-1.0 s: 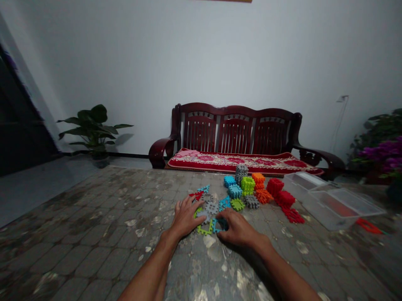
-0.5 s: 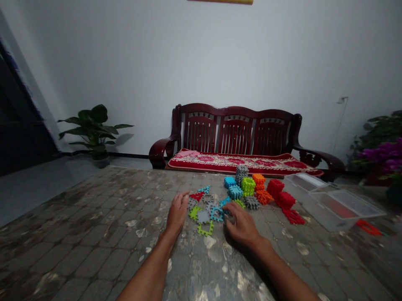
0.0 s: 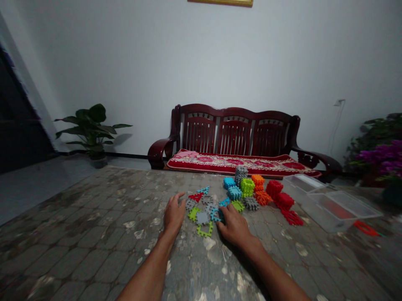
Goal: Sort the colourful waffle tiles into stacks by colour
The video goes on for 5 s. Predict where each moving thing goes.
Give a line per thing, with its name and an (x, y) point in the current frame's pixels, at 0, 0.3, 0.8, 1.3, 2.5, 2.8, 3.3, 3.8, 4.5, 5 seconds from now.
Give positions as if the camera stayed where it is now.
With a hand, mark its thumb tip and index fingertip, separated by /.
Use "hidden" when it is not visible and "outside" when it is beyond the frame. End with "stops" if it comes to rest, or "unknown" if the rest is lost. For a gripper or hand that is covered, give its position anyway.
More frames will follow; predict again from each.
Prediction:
blue open-frame waffle tile: (217, 215) (219, 216) (220, 216) (234, 190) stops
green open-frame waffle tile: (205, 229) (205, 229) (205, 229) (205, 229) (205, 229) (205, 229) (204, 229) (213, 237) (223, 225) (236, 202)
left hand: (183, 200)/(184, 194) (183, 200)/(184, 194) (181, 200)/(183, 195) (182, 201)/(185, 195) (182, 201)/(185, 196) (183, 202)/(186, 197) (198, 207)/(199, 202) (199, 215)/(200, 206) (186, 201)/(190, 198) (186, 201)/(190, 198)
right hand: (220, 222)/(219, 213) (230, 223)/(222, 210) (221, 224)/(222, 212) (237, 192)/(242, 183) (240, 202)/(236, 199) (228, 213)/(222, 211) (205, 241)/(209, 226) (221, 247)/(217, 234) (227, 235)/(224, 220) (238, 210)/(238, 196)

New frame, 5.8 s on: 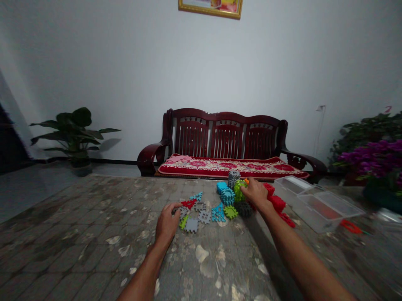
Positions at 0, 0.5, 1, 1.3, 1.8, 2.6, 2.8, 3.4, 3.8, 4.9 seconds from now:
solid green waffle tile: (184, 222) (184, 222) (184, 223) (188, 225) (185, 225) (201, 216) (201, 217) (214, 203) (231, 206) (231, 210)
solid grey waffle tile: (192, 225) (192, 225) (191, 224) (201, 213) (198, 210) stops
blue triangular waffle tile: (218, 217) (218, 217) (218, 217) (218, 217) (218, 217) (218, 217) (218, 217) (218, 217) (218, 217) (208, 220)
left hand: (177, 210)/(182, 206) (175, 212)/(180, 207) (180, 215)/(181, 213) (179, 217)/(182, 213) (175, 214)/(180, 210) (174, 214)/(179, 210) (174, 214)/(180, 210) (174, 213)/(180, 210) (175, 214)/(180, 210) (183, 218)/(182, 208)
right hand: (243, 186)/(247, 182) (234, 204)/(230, 200) (192, 233)/(192, 216) (202, 214)/(200, 218) (186, 233)/(188, 226) (209, 219)/(207, 207) (206, 223)/(204, 208) (217, 208)/(219, 197) (233, 210)/(236, 202) (215, 227)/(208, 223)

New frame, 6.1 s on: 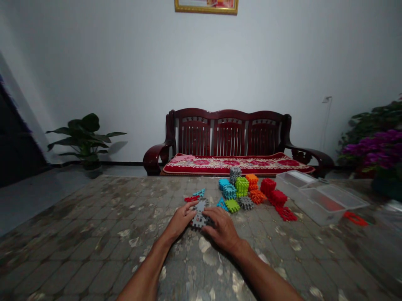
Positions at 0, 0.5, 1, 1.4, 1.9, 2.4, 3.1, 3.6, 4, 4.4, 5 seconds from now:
solid grey waffle tile: (201, 204) (201, 204) (201, 204) (201, 204) (201, 204) (197, 205) (194, 204) (196, 204) (223, 203) (225, 202) (227, 200)
grey perforated waffle tile: (199, 210) (236, 195) (244, 168) (240, 167) (235, 169) stops
left hand: (199, 212)/(199, 203) (185, 204)/(187, 201) (181, 206)/(185, 204) (181, 206)/(185, 204) (182, 207)/(186, 204) (184, 207)/(188, 205) (192, 203)/(191, 207) (191, 201)/(192, 203) (190, 205)/(192, 206) stops
right hand: (204, 227)/(200, 215) (238, 200)/(242, 193) (241, 170)/(249, 164) (237, 169)/(245, 163) (208, 200)/(205, 193) (203, 207)/(199, 198) (200, 209)/(200, 198) (202, 211)/(201, 199) (226, 210)/(229, 201) (226, 210)/(228, 200) (229, 206)/(231, 197)

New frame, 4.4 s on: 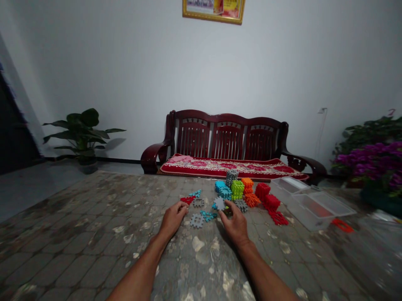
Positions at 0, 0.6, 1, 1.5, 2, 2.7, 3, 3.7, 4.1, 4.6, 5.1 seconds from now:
solid grey waffle tile: (220, 203) (222, 201) (238, 171) (234, 171) stops
grey open-frame waffle tile: (198, 203) (198, 203) (198, 203) (198, 203) (198, 203) (197, 203) (198, 203) (241, 200) stops
right hand: (221, 212)/(223, 202) (224, 208)/(227, 199) (238, 175)/(242, 169) (234, 173)/(238, 168) (235, 175)/(238, 169) (202, 207)/(200, 199) (200, 208)/(200, 199) (243, 204)/(245, 197) stops

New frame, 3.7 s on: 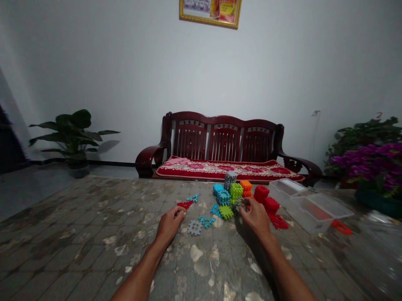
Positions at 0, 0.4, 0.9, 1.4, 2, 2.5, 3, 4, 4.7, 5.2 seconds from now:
grey perforated waffle tile: (195, 227) (195, 227) (195, 227) (195, 227) (195, 227) (189, 223) (197, 220) (234, 171) (231, 174) (231, 174)
left hand: (183, 212)/(186, 214) (184, 212)/(186, 214) (183, 212)/(186, 213) (183, 212)/(186, 214) (194, 237)/(194, 220) (191, 214)/(186, 215) (198, 216)/(191, 215) (182, 210)/(184, 209) (174, 209)/(177, 207) (187, 220)/(190, 207)
right hand: (242, 207)/(244, 201) (241, 209)/(245, 201) (241, 209)/(245, 199) (240, 208)/(243, 201) (206, 232)/(203, 227) (206, 232)/(202, 222) (203, 228)/(199, 216) (233, 173)/(238, 169) (206, 208)/(198, 199) (199, 205)/(196, 204)

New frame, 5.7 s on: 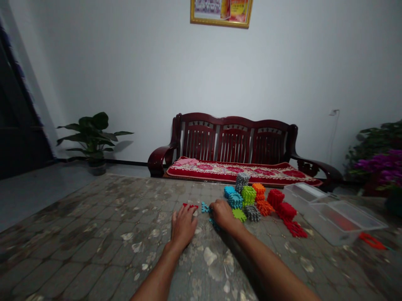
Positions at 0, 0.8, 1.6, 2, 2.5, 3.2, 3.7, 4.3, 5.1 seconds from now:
red triangular waffle tile: (190, 207) (192, 208) (191, 208) (190, 208) (189, 209) (190, 209) (194, 217) (195, 232) (203, 226)
blue triangular waffle tile: (205, 207) (207, 208) (203, 206) (201, 207) (211, 217) stops
blue triangular waffle tile: (215, 222) (215, 222) (206, 227) (207, 229) (207, 231) (204, 225) (206, 222) (206, 227) (205, 223)
left hand: (193, 219)/(196, 209) (187, 212)/(190, 206) (186, 213)/(190, 206) (185, 213)/(188, 205) (176, 212)/(179, 202) (187, 216)/(191, 207) (192, 220)/(190, 219) (193, 214)/(192, 224) (202, 222)/(203, 220)
right hand: (214, 210)/(211, 211) (217, 210)/(214, 212) (210, 225)/(207, 222) (209, 210)/(205, 210) (219, 234)/(209, 225) (214, 232)/(208, 225) (213, 231)/(207, 223) (207, 235)/(202, 224) (212, 225)/(204, 220)

